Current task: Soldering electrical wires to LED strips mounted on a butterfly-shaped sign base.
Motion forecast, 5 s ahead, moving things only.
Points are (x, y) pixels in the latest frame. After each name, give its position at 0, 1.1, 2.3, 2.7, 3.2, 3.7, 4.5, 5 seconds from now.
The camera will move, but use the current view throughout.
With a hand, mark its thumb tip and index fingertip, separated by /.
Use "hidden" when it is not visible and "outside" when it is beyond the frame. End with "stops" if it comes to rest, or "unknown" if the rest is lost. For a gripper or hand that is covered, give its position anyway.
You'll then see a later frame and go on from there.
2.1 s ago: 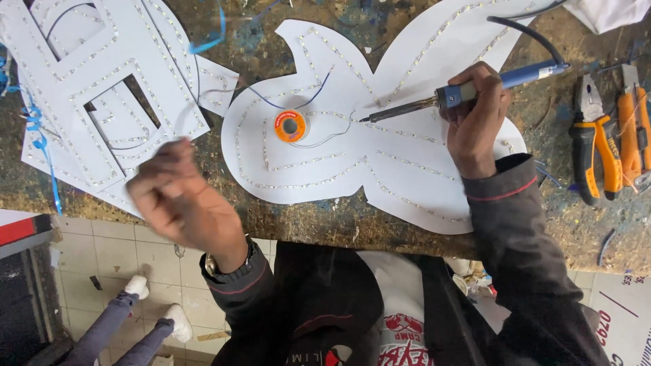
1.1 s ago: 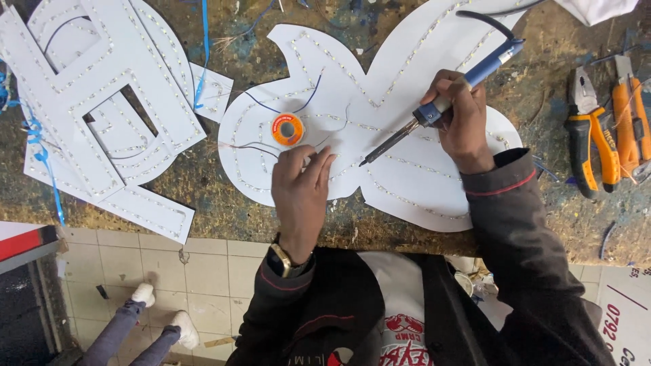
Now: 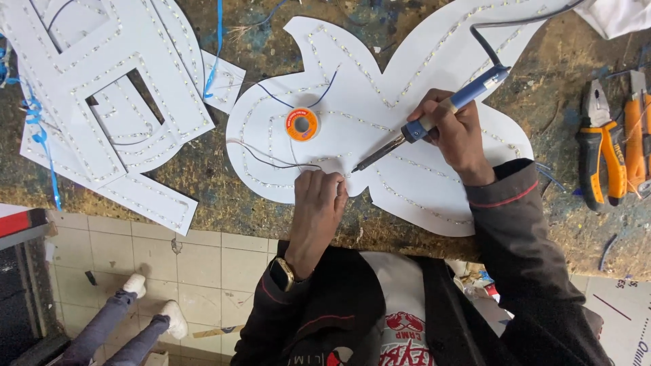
right hand: (424, 109)/(408, 121) (422, 110)/(409, 121) (421, 109)/(411, 121) (421, 119)/(415, 124) (430, 121)/(422, 124) (429, 120)/(419, 124) (426, 122)/(416, 124) (425, 124)/(417, 125)

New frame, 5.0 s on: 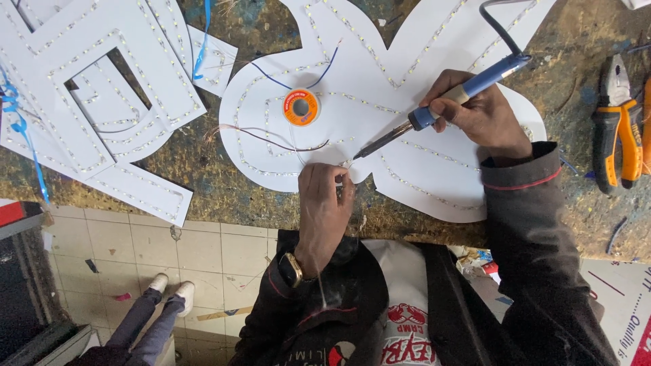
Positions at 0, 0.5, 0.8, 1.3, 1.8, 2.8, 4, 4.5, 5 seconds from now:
right hand: (434, 105)/(425, 105) (430, 109)/(426, 108) (437, 101)/(429, 109) (438, 101)/(429, 111) (435, 102)/(428, 114) (435, 101)/(431, 119) (431, 99)/(422, 107) (428, 106)/(422, 107) (430, 116)/(432, 111)

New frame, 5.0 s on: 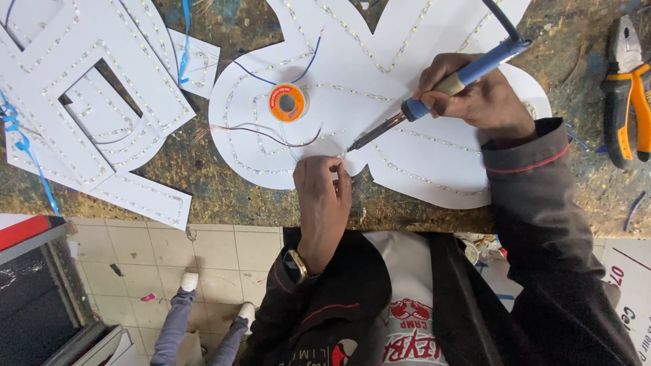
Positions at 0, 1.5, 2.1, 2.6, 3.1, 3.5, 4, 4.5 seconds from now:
left hand: (343, 167)/(339, 164) (345, 165)/(342, 162) (345, 164)/(343, 162) (345, 164)/(343, 162) (345, 164)/(343, 162) (344, 163)/(342, 160) (343, 161)/(341, 158) (311, 155)/(311, 150)
right hand: (423, 99)/(425, 94) (426, 91)/(422, 93) (428, 89)/(420, 96) (429, 87)/(421, 97) (431, 84)/(422, 93) (431, 85)/(430, 107) (427, 84)/(420, 100) (430, 83)/(426, 102)

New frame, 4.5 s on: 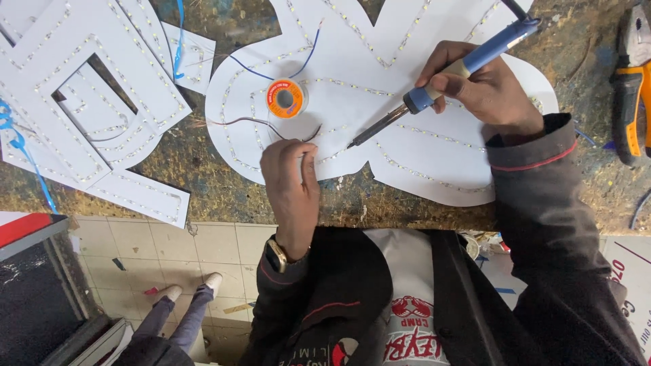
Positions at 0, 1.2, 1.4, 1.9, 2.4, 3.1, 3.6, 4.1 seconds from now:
blue soldering iron: (436, 87) (500, 37) (484, 46) (461, 73) (436, 88) stops
red and black wire pair: (262, 123) (260, 118) (298, 125) (286, 154) (294, 140) stops
left hand: (310, 153)/(310, 147) (316, 137)/(314, 137) (312, 150)/(314, 140) (338, 175)/(326, 175) (342, 162)/(339, 157) stops
right hand: (432, 77)/(428, 97) (533, 10)/(492, 32) (499, 22)/(479, 42) (464, 42)/(451, 71) (431, 70)/(426, 89) (431, 71)/(424, 90) (431, 71)/(426, 90) (437, 70)/(433, 88)

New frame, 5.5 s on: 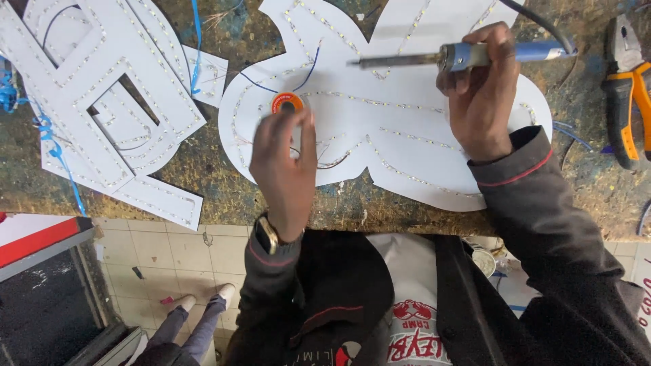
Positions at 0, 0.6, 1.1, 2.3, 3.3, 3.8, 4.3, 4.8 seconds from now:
blue soldering iron: (466, 56) (456, 36) (456, 64) (458, 52) (446, 68) (443, 75) (425, 91) (417, 101)
short blue wire: (286, 91) (288, 55) (366, 87) (331, 94) hidden hidden (279, 197) (276, 194)
left hand: (308, 120)/(306, 115) (355, 89)/(364, 74) (410, 115)/(415, 112) (313, 111)/(325, 97) (327, 141)/(333, 134) (300, 191)/(293, 149) (313, 185)/(322, 179) (328, 182)/(329, 173)
right hand: (502, 44)/(471, 49) (434, 96)/(456, 66) (423, 110)/(458, 92) (475, 75)/(463, 68) (469, 63)/(448, 73) (466, 65)/(445, 79) (442, 80)/(425, 94) (425, 86)/(409, 94)

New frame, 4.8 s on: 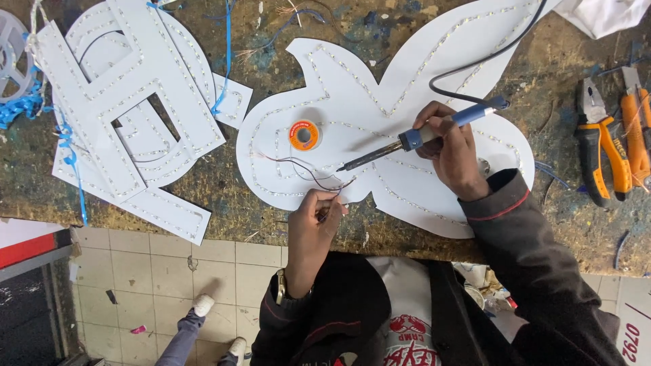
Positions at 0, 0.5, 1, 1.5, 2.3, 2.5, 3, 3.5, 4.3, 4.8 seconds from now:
blue soldering iron: (421, 135) (416, 140) (416, 141) (416, 141) (413, 141) stops
right hand: (429, 123)/(414, 128) (423, 126)/(407, 133) (422, 126)/(405, 133) (423, 125)/(406, 134) (418, 127)/(401, 135) (417, 129)/(402, 136) (420, 129)/(405, 136) (419, 129)/(403, 135) (421, 128)/(405, 133) (417, 131)/(402, 138)

